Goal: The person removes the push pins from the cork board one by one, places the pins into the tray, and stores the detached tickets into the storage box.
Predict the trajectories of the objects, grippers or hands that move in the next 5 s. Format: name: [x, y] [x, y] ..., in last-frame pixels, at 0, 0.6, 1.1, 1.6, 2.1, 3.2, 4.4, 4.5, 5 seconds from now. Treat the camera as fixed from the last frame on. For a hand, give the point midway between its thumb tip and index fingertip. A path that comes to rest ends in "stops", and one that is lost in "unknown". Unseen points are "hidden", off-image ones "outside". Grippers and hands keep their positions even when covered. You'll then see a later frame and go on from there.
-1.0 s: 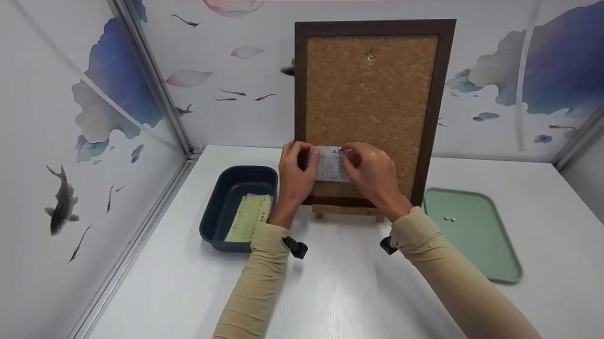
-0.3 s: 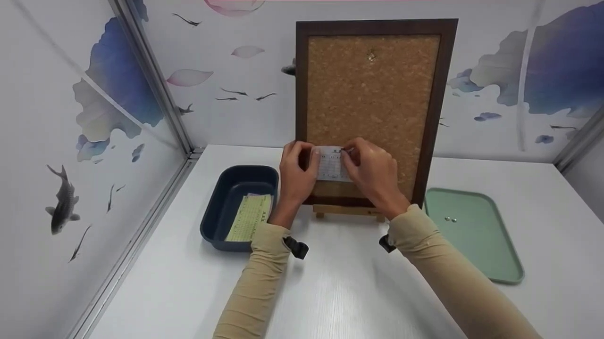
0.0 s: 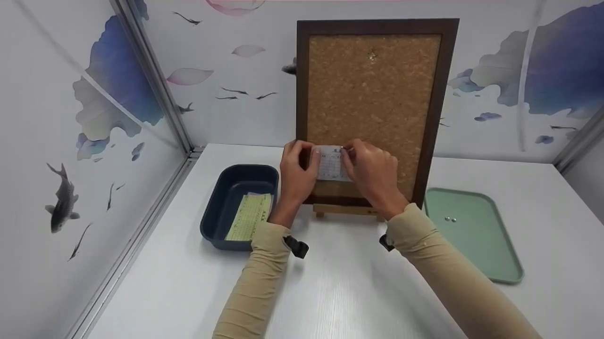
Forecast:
white printed paper ticket: [335, 164] [335, 164] [335, 164] [336, 164] [337, 164] [338, 167] [308, 168] [304, 168] [291, 170]
left hand: [323, 150] [322, 150] [323, 150] [322, 149] [322, 149] [317, 153] [284, 158] [280, 158] [267, 160]
right hand: [349, 152] [350, 152] [351, 153] [350, 152] [350, 153] [366, 156] [431, 182] [437, 184] [458, 190]

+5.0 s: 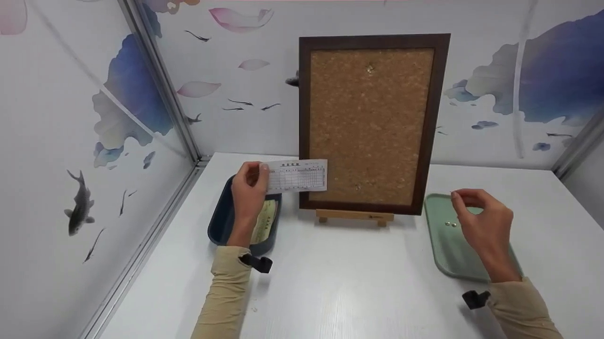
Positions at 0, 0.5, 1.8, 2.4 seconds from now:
white printed paper ticket: [294, 176] [290, 181] [251, 198] [255, 218]
left hand: [272, 167] [269, 169] [238, 175] [264, 187]
right hand: [456, 194] [461, 204] [462, 222] [462, 224]

